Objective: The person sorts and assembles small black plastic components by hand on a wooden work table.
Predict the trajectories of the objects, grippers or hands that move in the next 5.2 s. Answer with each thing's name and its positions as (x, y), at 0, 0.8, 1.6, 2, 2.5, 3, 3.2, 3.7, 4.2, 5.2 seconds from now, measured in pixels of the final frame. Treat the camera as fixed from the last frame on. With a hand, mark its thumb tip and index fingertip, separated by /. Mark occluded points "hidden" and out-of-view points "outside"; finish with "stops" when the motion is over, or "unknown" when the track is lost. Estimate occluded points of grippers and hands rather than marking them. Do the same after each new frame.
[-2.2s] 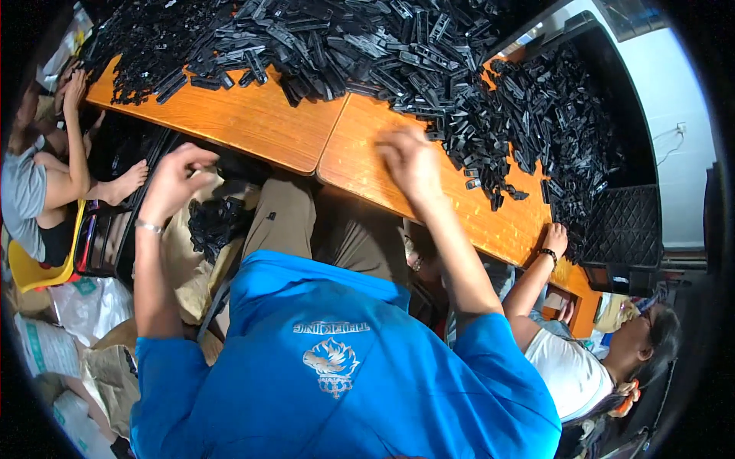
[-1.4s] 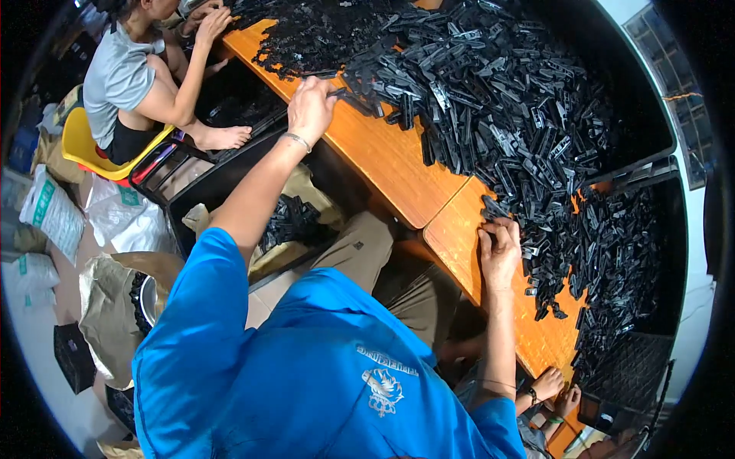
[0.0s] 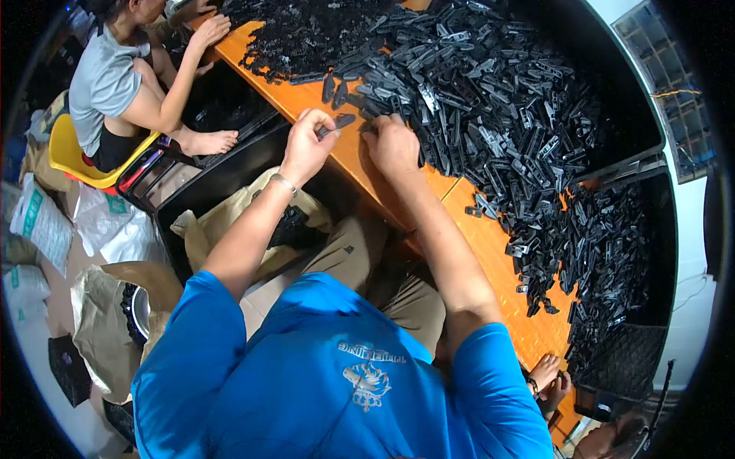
long black plastic piece: (338, 124) (345, 141) hidden hidden hidden hidden hidden hidden hidden hidden
small black plastic piece: (370, 127) (357, 143) hidden hidden hidden hidden hidden hidden hidden hidden
long black plastic piece: hidden hidden (381, 127) (375, 134) (383, 161) (375, 160) (375, 160) (370, 159) (351, 183) hidden
small black plastic piece: hidden hidden (477, 200) (478, 205) (460, 205) (399, 217) (395, 203) (397, 160) (360, 186) hidden
long black plastic piece: (341, 94) (341, 94) (341, 94) (341, 94) (341, 94) (341, 94) (341, 94) (341, 94) (341, 94) (349, 116)
left hand: (334, 132)/(329, 129) (344, 150)/(342, 142) (370, 129)/(376, 118) (371, 141)/(368, 132) (373, 168)/(381, 159) (389, 208)/(389, 205) (387, 193)/(386, 191) (366, 165)/(366, 154) (334, 178)/(339, 165) (339, 125)/(337, 112)
right hand: (367, 136)/(376, 129) (357, 151)/(359, 142) (478, 221)/(469, 203) (480, 231)/(475, 211) (458, 216)/(459, 208) (392, 222)/(398, 211) (396, 211)/(403, 197) (395, 171)/(399, 155) (364, 193)/(366, 173) (488, 229)/(494, 215)

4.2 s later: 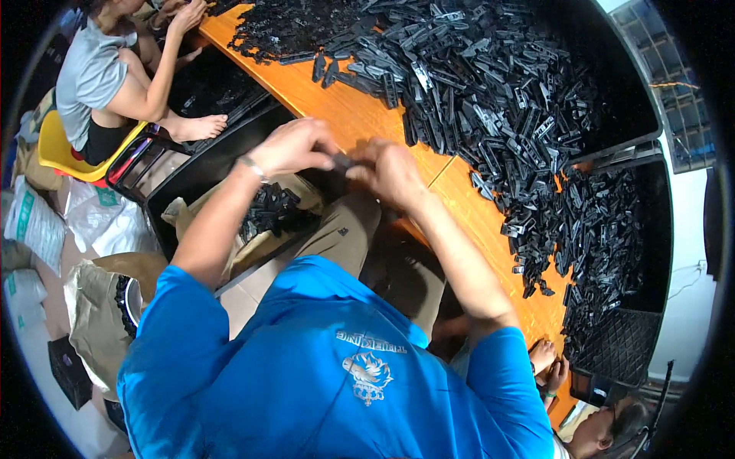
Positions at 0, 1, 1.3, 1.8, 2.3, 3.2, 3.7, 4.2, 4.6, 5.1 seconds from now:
long black plastic piece: (331, 75) (339, 95) (341, 96) (348, 115) (382, 143) (373, 154) (355, 156) hidden hidden hidden
small black plastic piece: hidden hidden (509, 228) (472, 217) (457, 202) (394, 158) (359, 159) hidden hidden hidden
long black plastic piece: hidden (395, 121) (395, 121) (395, 121) (395, 121) (395, 121) (395, 121) (390, 129) (380, 154) (376, 161)
small black plastic piece: hidden hidden hidden hidden hidden (456, 212) (456, 212) (453, 209) (453, 204) (384, 168)
left hand: (324, 158)/(328, 145) (327, 105)/(325, 91) (328, 105)/(325, 92) (331, 123)/(327, 111) (364, 150)/(365, 138) (364, 158)/(365, 147) (339, 156)/(342, 146) (371, 129)/(384, 114) (366, 153)/(369, 139) (369, 164)/(370, 154)
right hand: (355, 172)/(356, 152) (483, 207)/(489, 193) (518, 238)/(525, 222) (492, 225)/(499, 207) (461, 222)/(467, 210) (400, 170)/(402, 153) (366, 168)/(366, 152) (453, 218)/(458, 205) (453, 211)/(452, 203) (381, 178)/(379, 157)

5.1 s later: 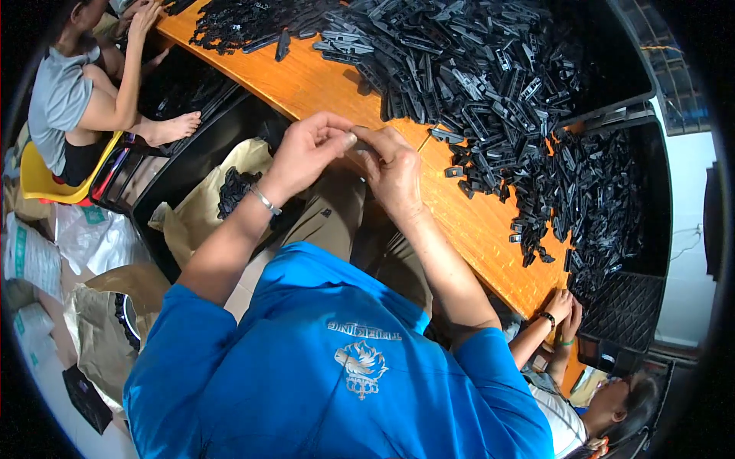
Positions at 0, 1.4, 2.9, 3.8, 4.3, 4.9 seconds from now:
long black plastic piece: (349, 138) (328, 153) hidden hidden hidden hidden
small black plastic piece: (363, 145) (334, 156) hidden hidden hidden hidden
long black plastic piece: hidden hidden (390, 129) (404, 171) (385, 155) hidden
small black plastic piece: (454, 172) (454, 172) (434, 173) (429, 176) (398, 158) hidden
left hand: (348, 142)/(348, 132) (306, 152)/(312, 138) (376, 136)/(375, 123) (391, 174)/(400, 160) (379, 163)/(378, 152) (390, 124)/(388, 111)
right hand: (362, 155)/(357, 134) (339, 162)/(340, 145) (435, 162)/(433, 155) (423, 184)/(430, 165) (396, 168)/(396, 153) (470, 196)/(467, 183)

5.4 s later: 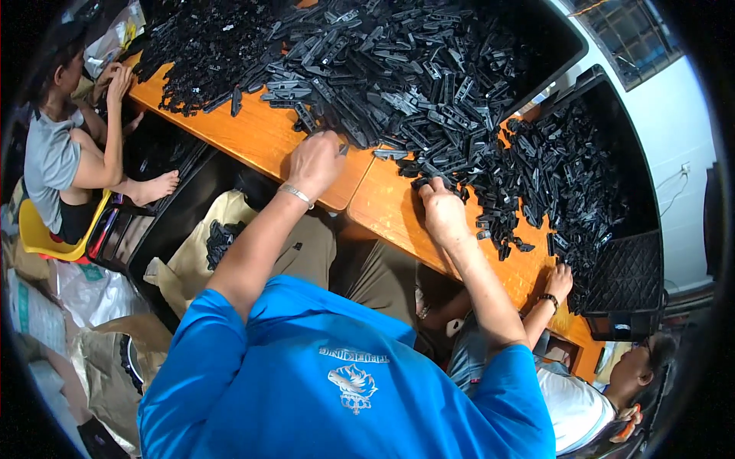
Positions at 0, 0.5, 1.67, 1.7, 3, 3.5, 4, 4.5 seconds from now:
long black plastic piece: (342, 148) (337, 172) hidden hidden hidden hidden hidden hidden
small black plastic piece: (421, 184) (377, 193) hidden hidden hidden hidden hidden hidden
long black plastic piece: (390, 154) (390, 154) (390, 154) (399, 153) (341, 173) (338, 173) (323, 175) hidden
small black plastic piece: hidden hidden (408, 172) (407, 172) (375, 188) (365, 172) (332, 175) hidden
left hand: (337, 155)/(331, 149) (331, 179)/(326, 169) (378, 159)/(382, 152) (390, 157)/(393, 153) (326, 178)/(324, 167) (327, 178)/(326, 167) (317, 182)/(315, 175) (323, 142)/(320, 128)
right hand: (430, 205)/(425, 196) (381, 201)/(385, 192) (411, 178)/(412, 166) (411, 180)/(412, 168) (380, 192)/(382, 177) (369, 183)/(369, 167) (338, 181)/(336, 168) (388, 172)/(400, 161)

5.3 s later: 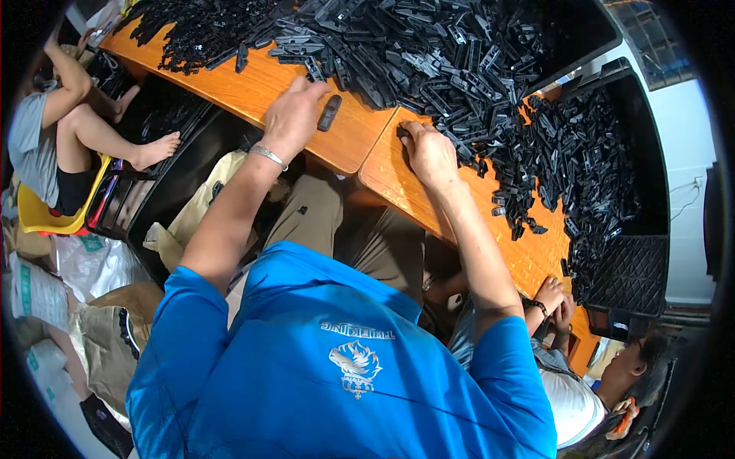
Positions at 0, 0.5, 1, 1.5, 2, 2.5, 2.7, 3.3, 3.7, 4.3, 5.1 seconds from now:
long black plastic piece: (328, 112) (338, 132) (344, 138) hidden hidden hidden hidden hidden hidden hidden hidden
small black plastic piece: (403, 133) (362, 136) (369, 137) hidden hidden hidden hidden hidden hidden hidden hidden
long black plastic piece: hidden hidden hidden hidden (325, 70) (309, 89) (310, 106) (323, 127) (320, 127) (307, 122) hidden
small black plastic piece: hidden (430, 134) (430, 134) (430, 134) (427, 126) (398, 140) (398, 147) (372, 138) (343, 129) (318, 121) hidden
left hand: (315, 105)/(324, 95) (322, 134)/(327, 122) (331, 139)/(329, 129) (267, 148)/(271, 135) (321, 83)/(327, 82) (312, 96)/(310, 82) (302, 113)/(296, 106) (320, 129)/(322, 112) (315, 130)/(319, 117) (305, 127)/(301, 117) (327, 95)/(335, 86)
right hand: (411, 141)/(409, 132) (359, 146)/(363, 131) (370, 149)/(371, 133) (357, 150)/(358, 139) (434, 141)/(432, 128) (393, 148)/(399, 138) (399, 155)/(403, 139) (369, 149)/(373, 135) (343, 142)/(347, 126) (320, 130)/(320, 118) (452, 169)/(459, 153)

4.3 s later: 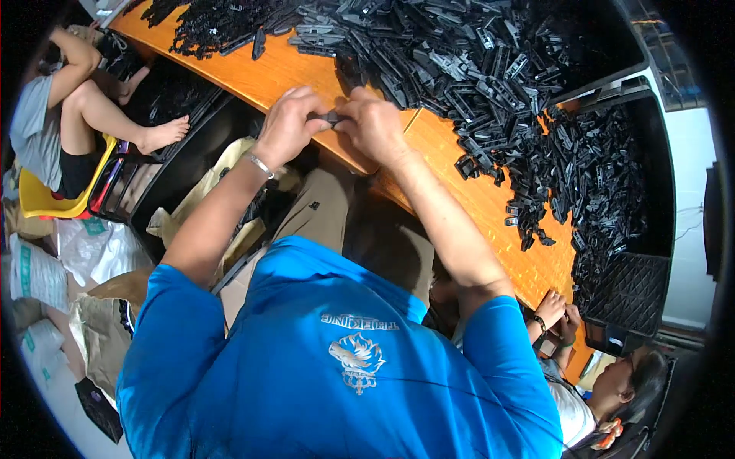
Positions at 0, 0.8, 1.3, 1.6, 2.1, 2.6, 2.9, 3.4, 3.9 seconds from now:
long black plastic piece: hidden (360, 91) (353, 126) (346, 120) (352, 123) (350, 124) (352, 126) (350, 120) hidden
small black plastic piece: hidden (473, 169) (461, 166) (460, 167) (409, 144) (406, 152) (390, 131) (360, 121) hidden
left hand: (323, 123)/(320, 112) (349, 91)/(358, 82) (353, 117)/(355, 114) (351, 105)/(349, 101) (345, 133)/(346, 119) (340, 131)/(340, 119) (340, 130)/(338, 120) (348, 127)/(345, 116) (313, 95)/(324, 78)
right hand: (340, 127)/(340, 114) (471, 177)/(479, 161) (457, 175)/(467, 165) (445, 169)/(463, 163) (389, 143)/(413, 143) (417, 160)/(408, 142) (389, 142)/(390, 127) (366, 129)/(361, 114) (443, 168)/(447, 156)

